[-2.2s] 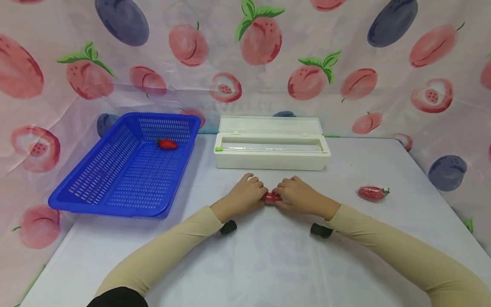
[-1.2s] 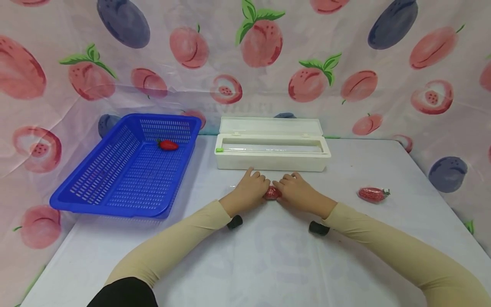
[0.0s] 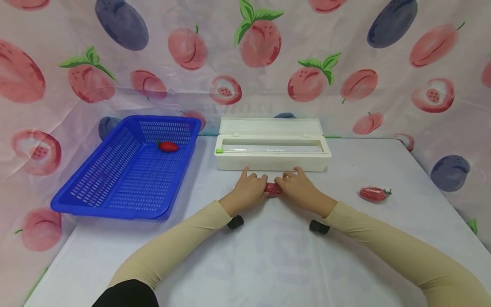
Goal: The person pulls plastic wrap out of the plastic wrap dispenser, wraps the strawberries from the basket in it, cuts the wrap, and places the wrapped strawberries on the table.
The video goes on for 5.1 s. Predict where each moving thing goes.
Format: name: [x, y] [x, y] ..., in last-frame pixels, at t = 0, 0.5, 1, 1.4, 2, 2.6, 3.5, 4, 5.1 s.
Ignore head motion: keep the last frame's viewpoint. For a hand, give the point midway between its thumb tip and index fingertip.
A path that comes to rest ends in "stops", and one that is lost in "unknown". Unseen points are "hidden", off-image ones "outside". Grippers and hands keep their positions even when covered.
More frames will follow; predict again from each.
plastic-wrapped strawberry: [272, 189] [272, 189] [271, 186] [273, 189] [280, 183] [275, 184] [270, 187] [273, 187] [311, 177]
left hand: [266, 187] [264, 189] [263, 189] [266, 190] [260, 190] [267, 190] [270, 192] [273, 191] [304, 177]
right hand: [280, 187] [283, 191] [287, 189] [282, 193] [284, 187] [278, 188] [275, 189] [279, 188] [316, 178]

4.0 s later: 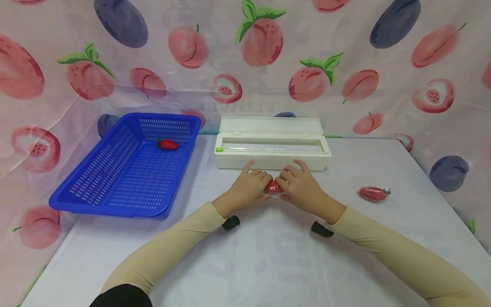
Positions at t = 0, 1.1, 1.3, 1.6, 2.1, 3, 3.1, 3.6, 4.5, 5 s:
plastic-wrapped strawberry: [273, 187] [311, 177] [330, 173] [351, 176] stops
left hand: [273, 190] [305, 176] [321, 171] [339, 174] [341, 172] [344, 173] [344, 173] [342, 176] [252, 148] [251, 158]
right hand: [279, 188] [316, 177] [335, 175] [355, 178] [353, 179] [356, 177] [356, 176] [355, 168] [295, 149] [301, 159]

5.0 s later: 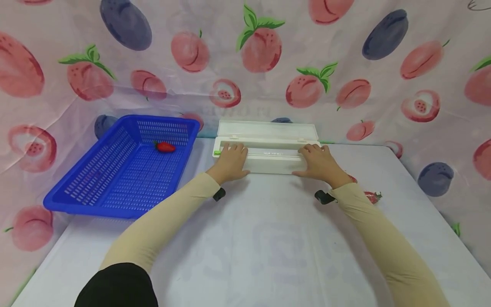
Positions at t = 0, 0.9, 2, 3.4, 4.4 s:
clear plastic wrap sheet: hidden [272, 153] [276, 146] [278, 138] [277, 137]
left hand: [249, 161] [251, 152] [242, 140] [242, 125] [232, 136]
right hand: [298, 163] [296, 154] [311, 145] [320, 127] [323, 116]

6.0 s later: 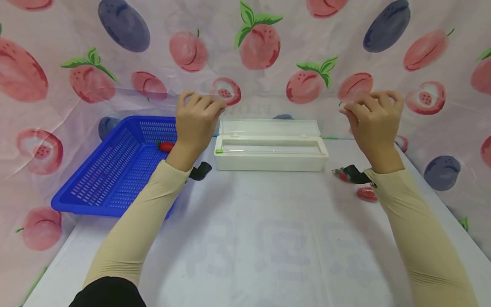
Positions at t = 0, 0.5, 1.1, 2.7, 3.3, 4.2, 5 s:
clear plastic wrap sheet: [279, 127] [278, 168] [273, 189] stops
left hand: [225, 105] [225, 181] [225, 216] [238, 204] [169, 132] [169, 147] [169, 148]
right hand: [345, 105] [344, 175] [320, 218] [305, 195] [310, 153] stops

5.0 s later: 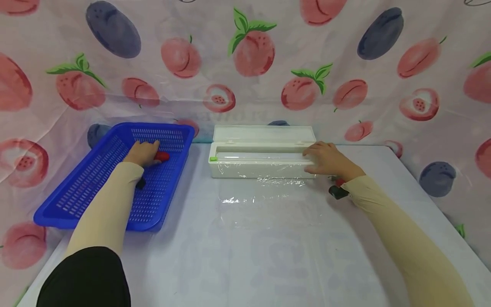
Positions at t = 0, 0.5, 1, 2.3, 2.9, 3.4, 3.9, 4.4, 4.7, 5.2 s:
red strawberry: [160, 156] [158, 149] [163, 134] [262, 191] [271, 199] [268, 205] stops
left hand: [161, 155] [158, 151] [165, 135] [261, 191] [269, 200] [264, 205] [262, 206] [258, 213] [251, 219] [252, 206]
right hand: [305, 163] [305, 164] [305, 163] [272, 190] [277, 201] [275, 205] [276, 208] [283, 221] [284, 222] [286, 210]

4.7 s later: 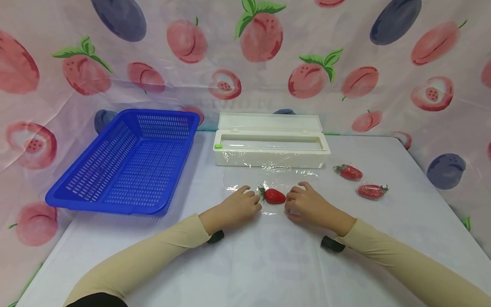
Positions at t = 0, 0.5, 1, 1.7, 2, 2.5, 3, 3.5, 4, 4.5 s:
red strawberry: [274, 196] [274, 196] [274, 196] [275, 193] [275, 194] [273, 191] [273, 188] [275, 183] [272, 179] [274, 178]
clear plastic wrap sheet: [272, 184] [272, 181] [272, 178] [275, 177] [276, 177] [273, 175] [273, 175] [273, 170] stops
left hand: [255, 208] [257, 195] [253, 185] [271, 192] [271, 193] [271, 191] [270, 184] [270, 185] [269, 180] [270, 178]
right hand: [289, 212] [290, 200] [286, 190] [287, 190] [289, 185] [279, 191] [276, 188] [277, 183] [277, 177] [278, 178]

